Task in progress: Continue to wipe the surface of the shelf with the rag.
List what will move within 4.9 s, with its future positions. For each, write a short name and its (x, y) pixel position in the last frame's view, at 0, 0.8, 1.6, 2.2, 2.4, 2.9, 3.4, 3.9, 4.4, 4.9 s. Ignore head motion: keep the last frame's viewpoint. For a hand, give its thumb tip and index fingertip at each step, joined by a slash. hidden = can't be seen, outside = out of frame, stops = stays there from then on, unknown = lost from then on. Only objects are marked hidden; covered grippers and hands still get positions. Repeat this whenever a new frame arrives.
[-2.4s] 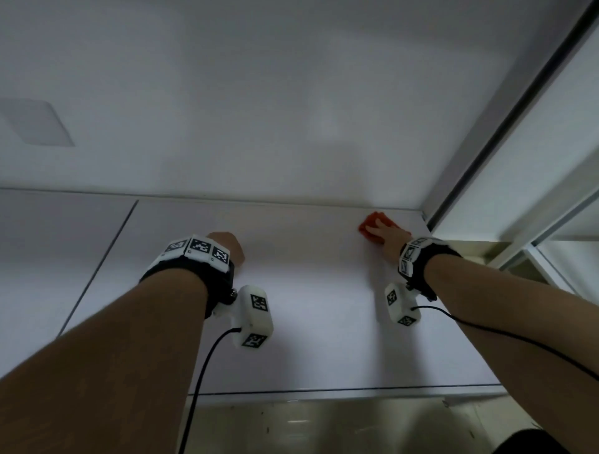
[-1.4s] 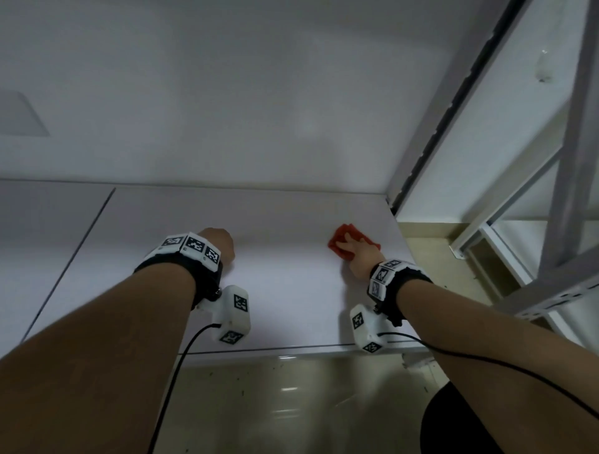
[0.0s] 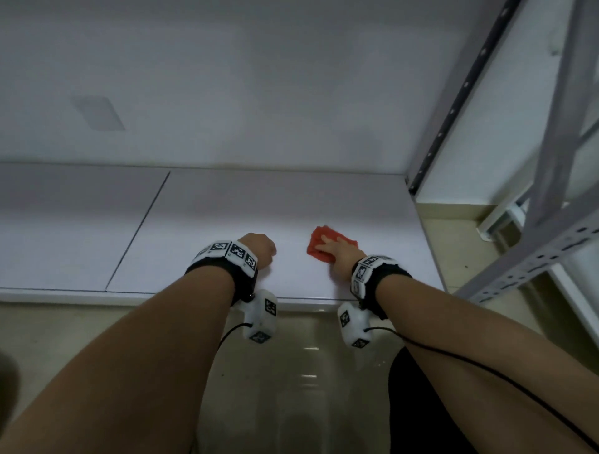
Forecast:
red rag: (328, 243) (327, 243) (182, 201) (113, 222) (105, 225) (140, 226) (185, 216) (198, 215) (137, 210) outside
left hand: (262, 252)/(273, 249) (265, 244)/(269, 241) (128, 191)/(151, 181) (74, 232)/(93, 221) (76, 237)/(94, 227) (114, 237)/(124, 224) (179, 221)/(178, 224) (185, 210)/(191, 212) (124, 200)/(138, 200) outside
right hand: (335, 272)/(312, 244) (329, 262)/(318, 242) (197, 201)/(192, 205) (112, 218)/(123, 219) (103, 222)/(114, 222) (134, 227)/(150, 226) (175, 215)/(181, 216) (187, 217)/(198, 213) (123, 212)/(143, 207) outside

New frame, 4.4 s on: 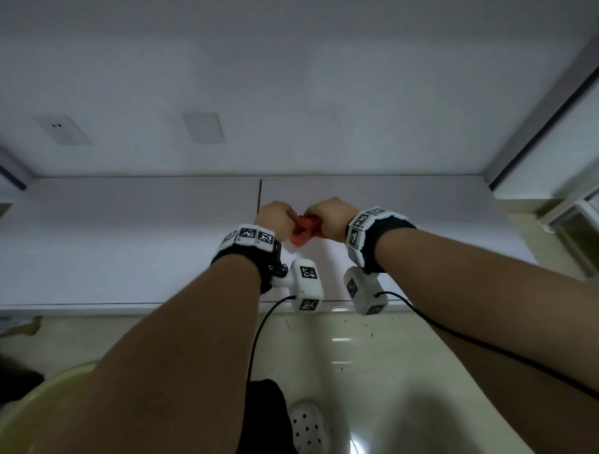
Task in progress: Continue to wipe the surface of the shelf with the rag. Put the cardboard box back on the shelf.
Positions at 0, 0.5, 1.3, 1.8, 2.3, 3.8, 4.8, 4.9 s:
red rag: (305, 229) (293, 215) (361, 232) (298, 263) (263, 255) (95, 370) (104, 419) (104, 419)
left hand: (294, 221)/(297, 219) (241, 216)/(254, 204) (257, 234)/(267, 229) (249, 235)/(259, 232) (151, 229)/(178, 218) outside outside outside
right hand: (303, 233)/(308, 226) (276, 245)/(271, 223) (350, 224)/(355, 218) (287, 257)/(281, 244) (214, 260)/(213, 267) outside outside outside

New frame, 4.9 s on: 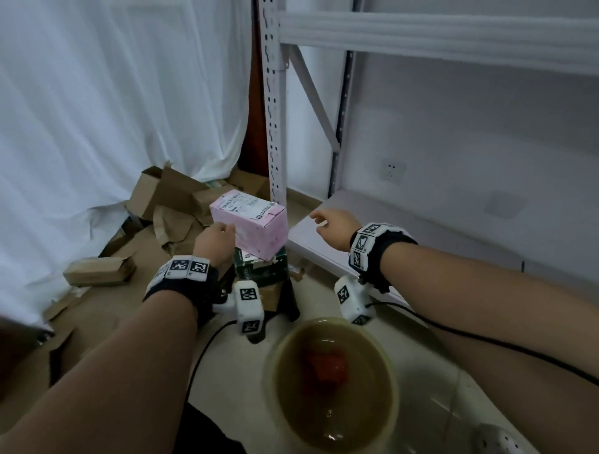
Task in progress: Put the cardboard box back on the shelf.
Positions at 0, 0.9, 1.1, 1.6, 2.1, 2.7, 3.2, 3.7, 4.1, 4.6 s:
pink box: (249, 223) (258, 223) (274, 216) (375, 236) (527, 311) (562, 315) (565, 311) stops
dark green box: (261, 267) (261, 267) (261, 267) (261, 267) (261, 267) (261, 267) (261, 267) (261, 267) (261, 267) (258, 252)
left hand: (232, 225)/(235, 239) (258, 221)/(242, 206) (272, 214)/(257, 199) (376, 221)/(371, 212) (471, 264)/(454, 247) (490, 282)/(482, 267) (476, 273)/(469, 257) (386, 255)/(384, 238) (258, 251)/(256, 238) (246, 258)/(244, 262)
right hand: (321, 227)/(312, 216) (284, 225)/(281, 216) (293, 215)/(296, 206) (390, 226)/(381, 239) (544, 297)/(528, 322) (579, 323)/(569, 319) (598, 319)/outside (493, 267)/(505, 267) (370, 233)/(377, 233) (287, 240)/(285, 247)

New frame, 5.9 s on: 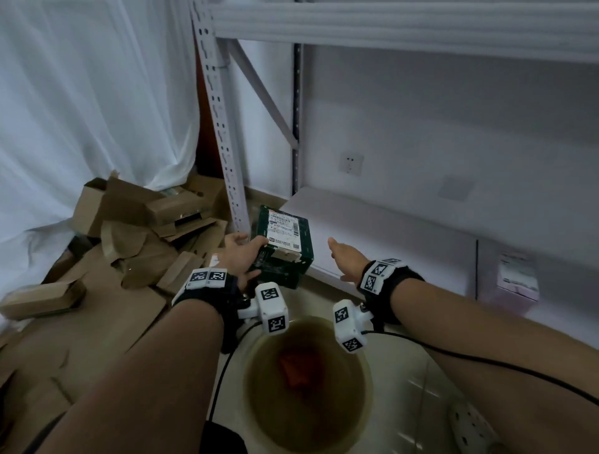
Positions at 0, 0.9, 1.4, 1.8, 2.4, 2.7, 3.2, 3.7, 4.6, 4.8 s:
pink box: (514, 284) (514, 284) (512, 280) (511, 278) (496, 286) stops
dark green box: (283, 245) (439, 263) (446, 268) (445, 269) (456, 268) stops
left hand: (267, 237)/(249, 236) (448, 246)/(433, 242) (458, 259)/(451, 253) (459, 265)/(456, 253) (341, 244)/(337, 231) (253, 261)/(249, 254) (208, 297)/(192, 302) (204, 291)/(202, 296) (210, 286)/(202, 295) (210, 282)/(202, 288)
right hand: (329, 236)/(330, 251) (542, 255)/(531, 268) (551, 261)/(540, 274) (542, 254)/(533, 267) (428, 237)/(421, 246) (334, 236)/(334, 242) (252, 263)/(255, 271) (234, 260)/(238, 273) (239, 267)/(242, 281) (240, 265)/(241, 280)

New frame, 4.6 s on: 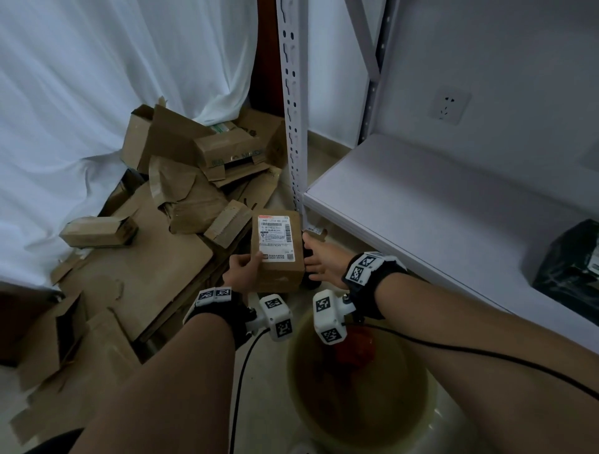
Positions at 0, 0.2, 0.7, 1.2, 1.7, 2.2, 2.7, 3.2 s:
brown cardboard box with white label: (277, 248) (280, 246) (403, 210) (532, 238) (524, 242) (532, 250) (540, 251) (531, 248)
left hand: (265, 249)/(255, 257) (266, 245)/(255, 250) (389, 205)/(379, 207) (536, 225)/(515, 229) (516, 234)/(503, 231) (526, 251)/(506, 246) (533, 263)/(515, 235) (534, 254)/(529, 235)
right hand: (302, 234)/(301, 248) (304, 232)/(300, 247) (475, 233)/(462, 246) outside outside outside outside outside

